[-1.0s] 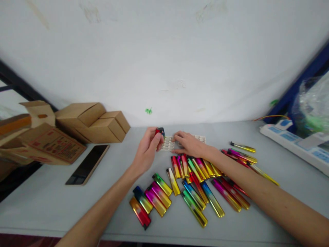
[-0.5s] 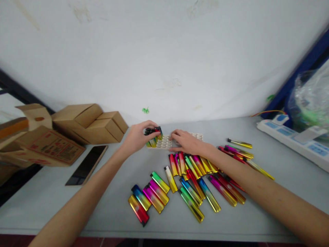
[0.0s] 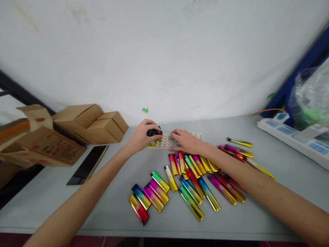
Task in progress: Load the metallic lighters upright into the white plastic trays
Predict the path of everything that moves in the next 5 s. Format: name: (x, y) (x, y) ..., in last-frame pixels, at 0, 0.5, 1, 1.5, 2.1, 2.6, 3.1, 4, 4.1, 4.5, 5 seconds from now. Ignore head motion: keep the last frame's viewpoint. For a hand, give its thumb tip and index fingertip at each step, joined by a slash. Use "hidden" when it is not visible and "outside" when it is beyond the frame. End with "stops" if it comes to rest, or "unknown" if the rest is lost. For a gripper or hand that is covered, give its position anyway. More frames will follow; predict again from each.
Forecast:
green and gold lighter: (160, 182) (160, 182) (160, 182) (163, 178) (151, 142) (154, 144) (151, 142) (147, 133) (149, 133) (152, 137) (154, 139)
left hand: (163, 135)/(161, 132) (159, 134)/(161, 128) (155, 170)/(159, 167) (159, 176)/(159, 171) (151, 130)/(155, 128) (155, 131)/(162, 142) (160, 139)/(153, 150) (150, 131)/(150, 130) (152, 130)/(151, 128) (159, 135)/(156, 130) (159, 139)/(158, 135)

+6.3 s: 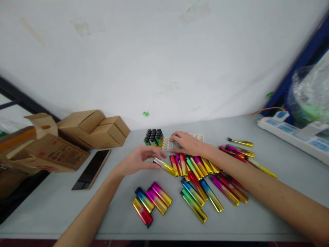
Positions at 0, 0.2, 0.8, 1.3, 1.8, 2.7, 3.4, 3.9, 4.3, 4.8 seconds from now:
silver and gold lighter: (165, 167) (163, 151) (160, 150) (158, 145) (156, 148) (156, 135) (154, 140) (155, 143) stops
left hand: (162, 168)/(161, 161) (159, 147)/(158, 144) (161, 140)/(169, 143) (167, 144)/(161, 153) (162, 147)/(156, 157) (156, 131)/(152, 127) (159, 142)/(159, 139) (159, 144)/(160, 141) (157, 144)/(159, 141) (159, 150)/(162, 139)

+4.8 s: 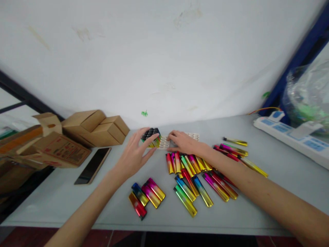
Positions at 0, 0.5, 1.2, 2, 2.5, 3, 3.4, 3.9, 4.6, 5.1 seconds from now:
red and gold lighter: (169, 163) (164, 161) (157, 143) (158, 148) (157, 145) (154, 147) (155, 147) (149, 139) (159, 129) (161, 131)
left hand: (154, 148)/(158, 137) (169, 158)/(162, 164) (163, 140)/(162, 146) (156, 137)/(166, 150) (163, 141)/(162, 146) (160, 143)/(157, 152) (162, 143)/(158, 153) (158, 138)/(158, 143) (162, 130)/(161, 128) (164, 134)/(162, 132)

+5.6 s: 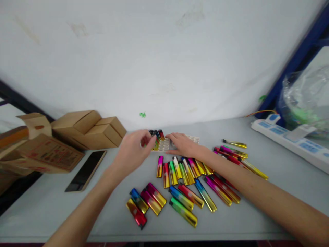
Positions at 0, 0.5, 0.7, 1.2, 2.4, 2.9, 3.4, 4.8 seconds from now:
magenta and gold lighter: (160, 167) (155, 163) (156, 153) (157, 148) (153, 135) (159, 137) stops
blue and gold lighter: (139, 201) (139, 201) (139, 201) (139, 201) (139, 201) (139, 201) (139, 201) (146, 182)
magenta and gold lighter: (151, 202) (151, 202) (151, 202) (151, 202) (151, 202) (151, 202) (151, 202) (152, 178)
magenta and gold lighter: (156, 195) (156, 195) (156, 195) (156, 195) (156, 195) (156, 195) (156, 195) (159, 176)
left hand: (156, 137)/(150, 144) (159, 158)/(153, 163) (163, 149)/(157, 153) (158, 140)/(162, 147) (155, 133)/(159, 130) (165, 133)/(161, 131) (165, 136)/(163, 133) (159, 187)/(157, 163)

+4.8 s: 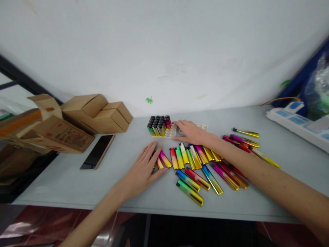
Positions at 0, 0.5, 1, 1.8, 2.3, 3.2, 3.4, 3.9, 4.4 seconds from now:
red and gold lighter: hidden (149, 163) (142, 151) (163, 132) (161, 137) (163, 134) (158, 127) (169, 119) (165, 126)
left hand: (165, 170)/(163, 148) (150, 173)/(147, 144) (147, 161)/(141, 140) (171, 123)/(169, 133) (167, 126)/(162, 143) (172, 128)/(167, 142) (161, 117)/(167, 120) (172, 117)/(170, 112) (167, 124)/(167, 121)

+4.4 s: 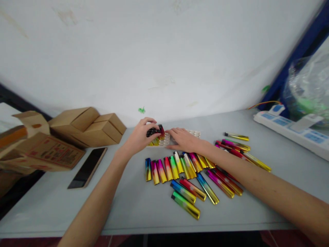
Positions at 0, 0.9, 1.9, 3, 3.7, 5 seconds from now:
blue and gold lighter: (148, 169) (148, 169) (149, 144) (149, 132) (157, 136) (160, 137)
left hand: (160, 133)/(160, 131) (149, 157)/(141, 166) (151, 133)/(152, 151) (151, 130)/(155, 126) (161, 136)/(160, 132) (158, 166)/(152, 174)

